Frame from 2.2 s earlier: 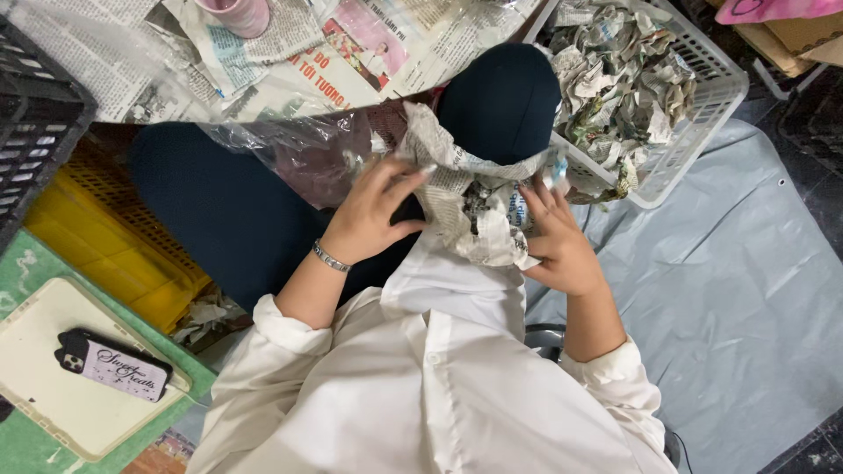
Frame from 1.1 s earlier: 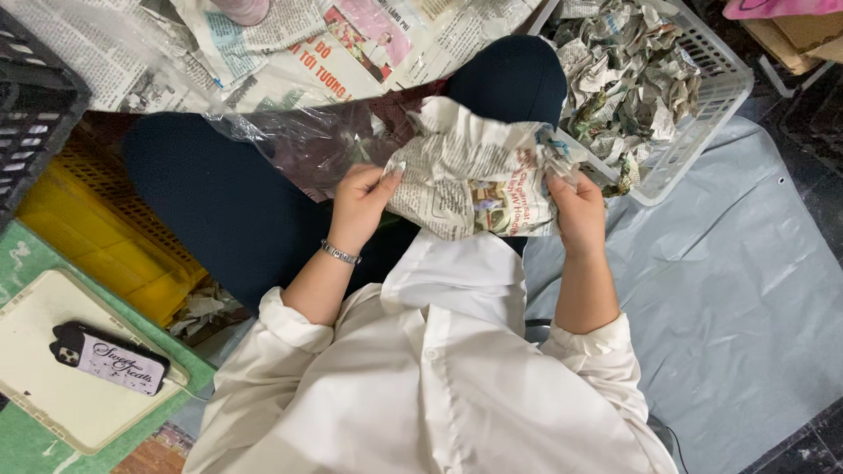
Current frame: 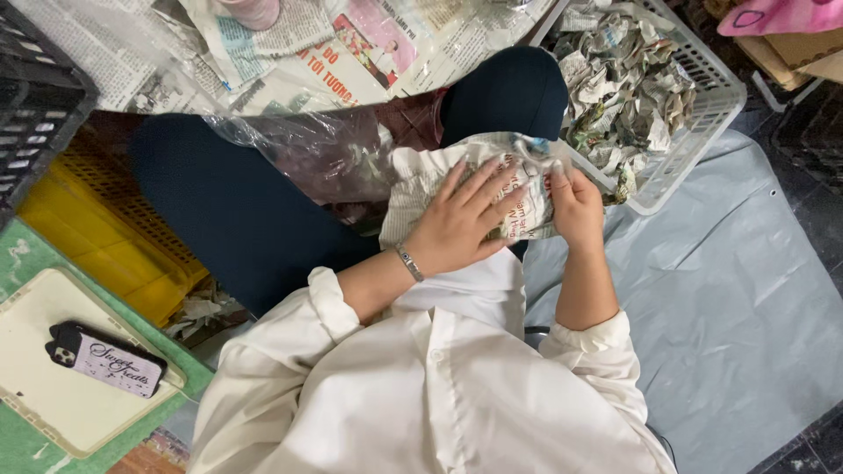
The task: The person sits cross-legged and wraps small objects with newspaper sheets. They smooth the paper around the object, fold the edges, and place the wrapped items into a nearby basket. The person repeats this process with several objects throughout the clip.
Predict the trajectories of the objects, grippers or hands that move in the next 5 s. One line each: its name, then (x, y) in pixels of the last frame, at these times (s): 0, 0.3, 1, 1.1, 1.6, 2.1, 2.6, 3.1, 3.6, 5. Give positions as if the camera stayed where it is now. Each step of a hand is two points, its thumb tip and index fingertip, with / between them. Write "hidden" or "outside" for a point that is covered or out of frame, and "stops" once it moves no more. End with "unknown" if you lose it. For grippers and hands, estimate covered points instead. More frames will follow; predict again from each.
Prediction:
newspaper sheet with red SAIGON masthead: (477, 188) (482, 184) (486, 174) (488, 174) (512, 165) (493, 162) (500, 159) (487, 152) (485, 158) (487, 148)
left hand: (509, 242)/(526, 190) (501, 219)/(505, 167) (499, 207)/(493, 153) (499, 208)/(494, 153) (499, 231)/(492, 150) (473, 202)/(446, 140) (431, 166)/(400, 131) (442, 215)/(412, 178) (400, 194)/(383, 144) (434, 141)/(416, 109)
right hand: (554, 170)/(544, 174) (544, 174)/(550, 155) (563, 171)/(565, 150) (558, 187)/(569, 159) (496, 208)/(489, 184) (520, 132)/(548, 81) (483, 254)/(492, 211) (516, 219)/(505, 187) (520, 219)/(513, 202) (508, 183)/(542, 139)

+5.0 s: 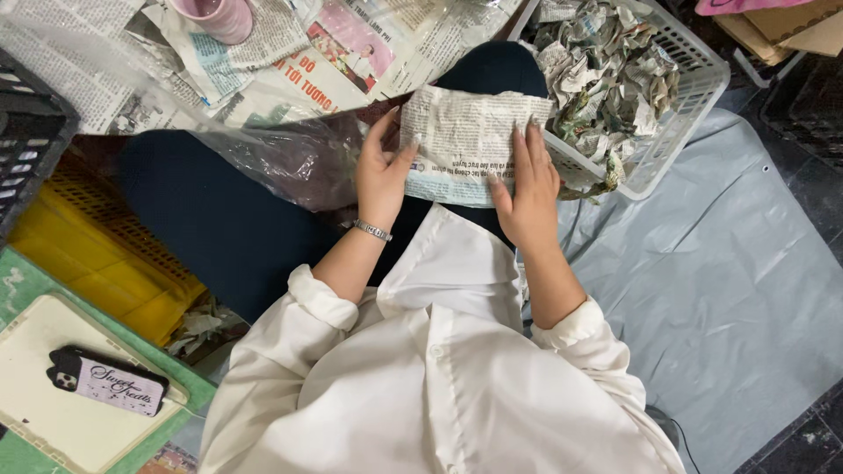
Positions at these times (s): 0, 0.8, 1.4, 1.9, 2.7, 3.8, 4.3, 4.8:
newspaper sheet with red SAIGON masthead: (468, 145) (483, 145) (512, 130) (495, 149) (484, 168) (365, 114) (200, 11) (227, 42)
pink ceramic cup: (215, 16) (215, 16) (215, 16) (215, 16) (215, 16) (215, 16) (245, 39) (277, 63)
left hand: (415, 142)/(394, 111) (488, 181)/(476, 108) (483, 177)/(447, 107) (446, 178)/(471, 154) (447, 211)/(459, 195) (319, 137)/(313, 114) (166, 46)/(129, 27) (199, 57)/(147, 25)
right hand: (491, 178)/(521, 132) (493, 184)/(524, 132) (592, 184)/(600, 184) (496, 245)/(486, 228) (509, 216)/(504, 195) (428, 74)/(420, 73) (265, 82)/(228, 27) (289, 95)/(280, 71)

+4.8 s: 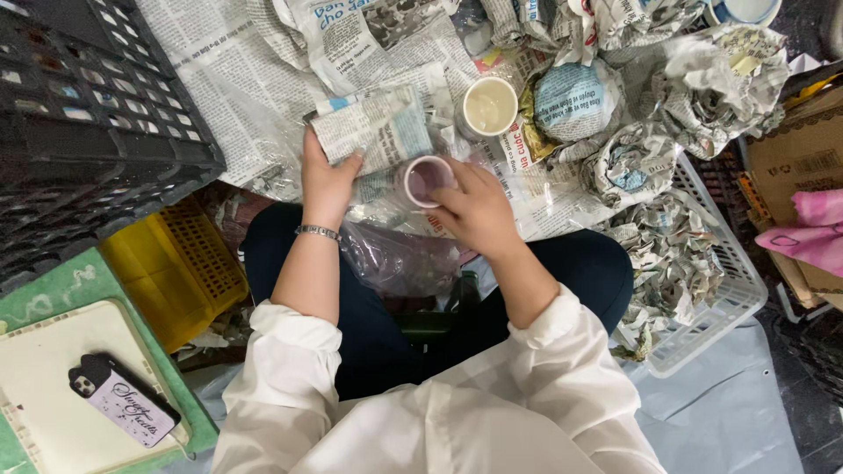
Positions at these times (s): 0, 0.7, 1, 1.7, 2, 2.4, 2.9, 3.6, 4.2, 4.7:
newspaper sheet with red SAIGON masthead: (373, 129) (381, 145) (394, 146) stops
pink ceramic cup: (428, 182) (425, 149) (416, 141) stops
newspaper sheet with blue headline: (632, 165) (632, 165) (632, 165) (632, 165) (635, 143) (584, 183) (447, 249) (442, 247) (434, 241) (446, 244)
small gray newspaper scrap: hidden hidden hidden hidden hidden hidden hidden (521, 238) (520, 168) hidden
crumpled newspaper wad with blue patch: (631, 178) (631, 178) (631, 178) hidden hidden hidden hidden (437, 237) (434, 230) (455, 228)
left hand: (359, 150)/(327, 112) (386, 176)/(330, 106) (381, 160)/(325, 102) (377, 146)/(341, 100) (373, 146)/(330, 99) (390, 200)/(356, 167) (436, 268)/(423, 208) (417, 245)/(417, 209) (412, 243)/(404, 205) (447, 266)/(426, 212)
right hand: (431, 213)/(435, 196) (418, 181)/(427, 160) (428, 187)/(434, 144) (577, 176)/(661, 120) (596, 164)/(673, 118) (547, 219)/(628, 169) (461, 268)/(471, 237) (504, 241)/(510, 228) (529, 220)/(563, 180) (455, 258)/(465, 227)

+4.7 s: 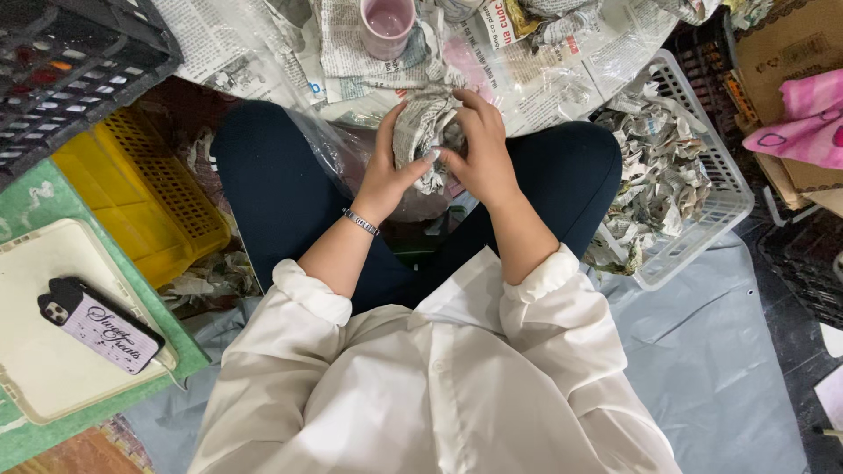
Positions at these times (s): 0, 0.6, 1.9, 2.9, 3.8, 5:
newspaper sheet with blue headline: (427, 134) (412, 130) (429, 129) (432, 143) (416, 142) (388, 80)
light blue floral bowl: hidden hidden hidden hidden (432, 160) (510, 67)
crumpled newspaper wad with blue patch: (438, 120) (470, 111) (546, 29) stops
left hand: (429, 160)/(405, 103) (382, 126)/(378, 96) (440, 164)/(407, 100) (406, 148)/(401, 102) (362, 116)/(386, 107) (313, 105)/(342, 90)
right hand: (438, 156)/(448, 117) (481, 132)/(486, 102) (442, 159)/(443, 133) (469, 127)/(468, 116) (453, 175)/(434, 148) (491, 109)/(502, 100)

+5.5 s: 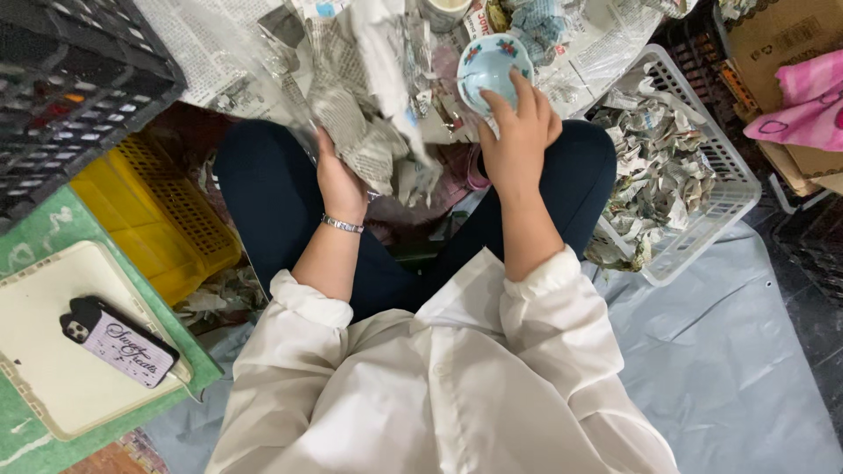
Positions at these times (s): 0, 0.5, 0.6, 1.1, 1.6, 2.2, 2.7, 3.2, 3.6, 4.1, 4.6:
newspaper sheet with blue headline: (371, 105) (523, 196) (542, 220) (544, 216) (531, 226) (533, 228) (529, 233) (528, 240) (526, 239) (538, 242) (521, 253)
left hand: (317, 131)/(342, 110) (450, 221)/(460, 200) (471, 235)/(482, 214) (522, 290)/(538, 278) (507, 250)/(497, 201) (452, 223)/(449, 214) (434, 219)/(429, 206) (501, 271)/(513, 202) (508, 263)/(511, 180) (473, 208)/(479, 195) (447, 207)/(450, 201)
right hand: (483, 124)/(490, 97) (531, 257)/(538, 236) (564, 247)/(574, 221) (535, 281)/(559, 234) (540, 260)/(574, 236) (602, 248)/(611, 245) (617, 244)/(627, 245) (596, 253)/(599, 223) (559, 252)/(585, 234) (605, 242)/(617, 231) (601, 237)/(615, 216)

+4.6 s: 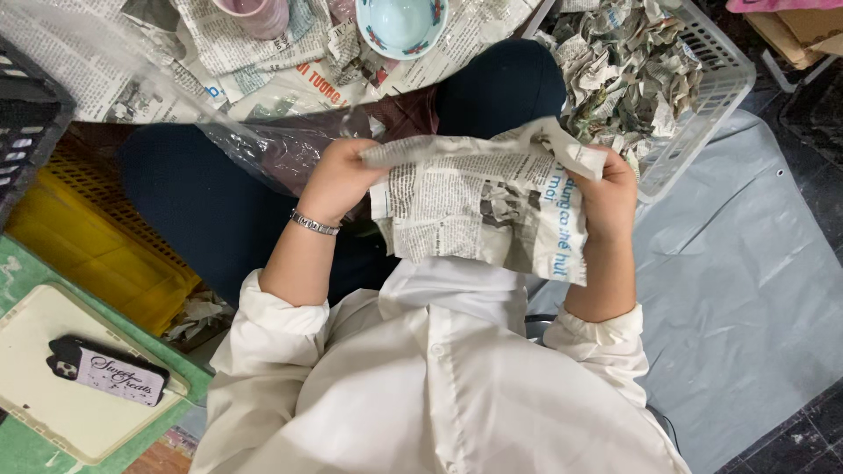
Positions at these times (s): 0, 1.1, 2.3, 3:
newspaper sheet with blue headline: (481, 200) (503, 191) (494, 193) (489, 167)
left hand: (391, 168)/(394, 160) (504, 241)/(533, 181) (421, 191)/(444, 181) (424, 229)/(430, 208)
right hand: (564, 164)/(576, 137) (658, 140)/(661, 119) (525, 221)/(512, 208) (538, 221)/(543, 205)

